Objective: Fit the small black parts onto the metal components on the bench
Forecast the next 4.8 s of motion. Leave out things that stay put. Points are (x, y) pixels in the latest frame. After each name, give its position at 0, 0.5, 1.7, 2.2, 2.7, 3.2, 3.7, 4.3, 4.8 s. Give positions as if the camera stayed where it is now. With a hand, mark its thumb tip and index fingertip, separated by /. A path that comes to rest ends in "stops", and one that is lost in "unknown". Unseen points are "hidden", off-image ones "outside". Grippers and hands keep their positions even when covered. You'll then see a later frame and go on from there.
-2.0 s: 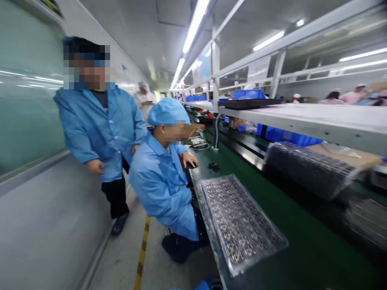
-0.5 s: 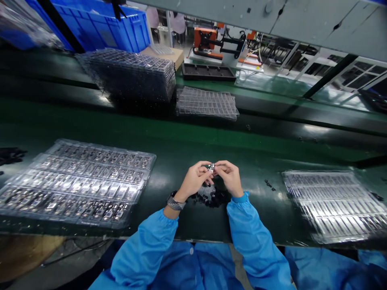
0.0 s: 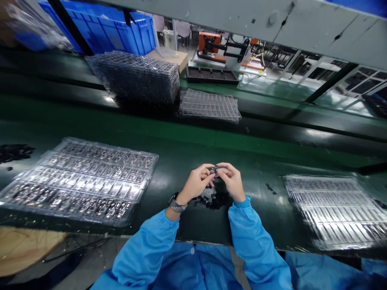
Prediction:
small shiny metal component: (213, 171) (215, 173) (79, 206) hidden hidden hidden hidden hidden hidden
small shiny metal component: hidden hidden hidden hidden hidden (186, 121) (206, 162) (209, 177) (209, 175)
small black part: hidden hidden hidden hidden hidden (210, 181) (214, 182) (217, 173) (216, 173)
left hand: (216, 175)/(215, 168) (218, 180)/(218, 171) (91, 204)/(75, 208) (149, 129)/(143, 131) (161, 112)/(154, 110) (185, 124)/(186, 126) (207, 163)/(206, 160) (216, 179)/(218, 180) (215, 178)/(215, 180)
right hand: (217, 170)/(218, 166) (219, 169)/(216, 171) (215, 174)/(214, 174) (210, 187)/(210, 187) (213, 184)/(212, 185) (210, 182)/(210, 181) (213, 180)/(213, 181) (218, 171)/(218, 174) (219, 169)/(220, 173)

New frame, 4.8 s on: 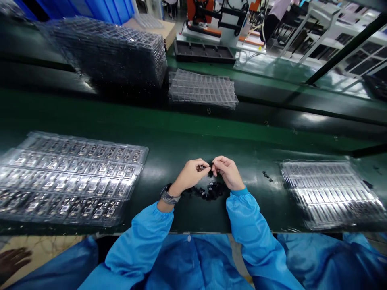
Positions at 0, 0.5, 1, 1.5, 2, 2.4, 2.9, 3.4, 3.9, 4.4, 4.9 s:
small shiny metal component: (204, 168) (197, 163) (207, 161) (207, 162) (208, 162) (209, 162) (208, 163) (207, 164) (209, 162) (211, 162) (29, 205)
left hand: (210, 170)/(211, 172) (203, 166)/(206, 162) (209, 165)/(207, 160) (209, 164)/(205, 161) (209, 163)/(205, 161) (209, 163)/(206, 161) (211, 164)/(207, 162) (211, 165)/(207, 163) (211, 163)/(208, 162) (213, 165)/(210, 162) (38, 203)/(29, 212)
right hand: (214, 161)/(215, 164) (214, 164)/(213, 161) (212, 163)/(213, 162) (212, 163)/(212, 162) (213, 163)/(213, 162) (213, 162)/(215, 162) (211, 164)/(212, 163) (211, 164)/(210, 162) (212, 163)/(211, 164) (217, 157)/(211, 163) (209, 168)/(209, 168)

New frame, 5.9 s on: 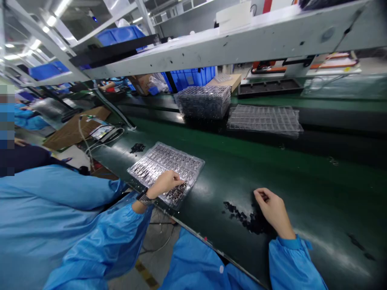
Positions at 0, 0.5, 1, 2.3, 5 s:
small shiny metal component: hidden hidden hidden (257, 188) (180, 179)
left hand: (185, 180)/(176, 186) (220, 128)/(217, 126) (216, 125)/(215, 124) (258, 190)/(257, 189) (181, 177)/(178, 176)
right hand: (256, 192)/(255, 195) (258, 207)/(255, 207) (259, 207)/(257, 206) (260, 191)/(261, 192) unknown

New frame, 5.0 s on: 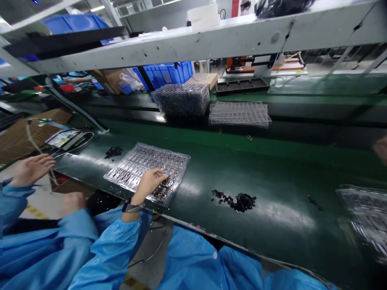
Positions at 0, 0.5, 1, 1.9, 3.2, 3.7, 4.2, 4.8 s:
small shiny metal component: hidden hidden hidden hidden (223, 158) (230, 164) (232, 166) (234, 169)
left hand: (167, 175)/(164, 175) (206, 141)/(205, 142) (230, 130)/(228, 131) (241, 134)/(234, 130) (224, 159)/(224, 156) (231, 167)/(230, 163) (233, 168)/(232, 165) (235, 170)/(234, 167)

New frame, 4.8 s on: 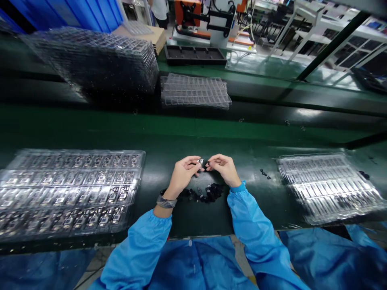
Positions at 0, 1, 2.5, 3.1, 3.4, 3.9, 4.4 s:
small shiny metal component: (201, 162) (203, 164) hidden (88, 199) (101, 195) (98, 193) hidden
left hand: (202, 165)/(200, 159) (205, 168)/(204, 162) (210, 175)/(210, 166) (98, 197)/(90, 196) (105, 197)/(100, 194) (106, 192)/(98, 194) (165, 147)/(163, 149)
right hand: (209, 163)/(209, 162) (205, 165)/(207, 163) (204, 169)/(206, 171) (201, 170)/(202, 172) (202, 169)/(202, 172) (199, 182)/(196, 185) (197, 187)/(198, 188)

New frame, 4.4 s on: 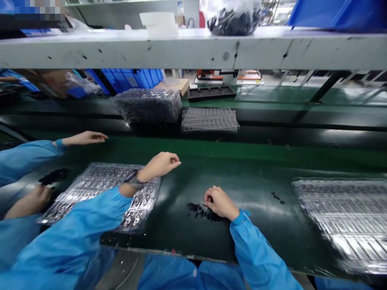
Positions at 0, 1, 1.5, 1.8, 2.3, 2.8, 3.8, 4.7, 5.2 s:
small shiny metal component: hidden (205, 146) (209, 177) (211, 181) (212, 184) (212, 183) (134, 195) (122, 198) hidden
left hand: (181, 163)/(179, 164) (207, 148)/(202, 147) (211, 182)/(211, 173) (214, 185)/(213, 178) (214, 188)/(216, 181) (214, 189)/(215, 180) (137, 202)/(138, 192) (128, 196)/(125, 196) (147, 173)/(146, 171)
right hand: (206, 203)/(206, 204) (214, 183)/(215, 183) (215, 181)/(217, 181) (214, 181)/(216, 181) (215, 184)/(216, 179) (215, 180)/(215, 186) (213, 183)/(213, 187) (211, 188)/(211, 192) (203, 203)/(200, 205)

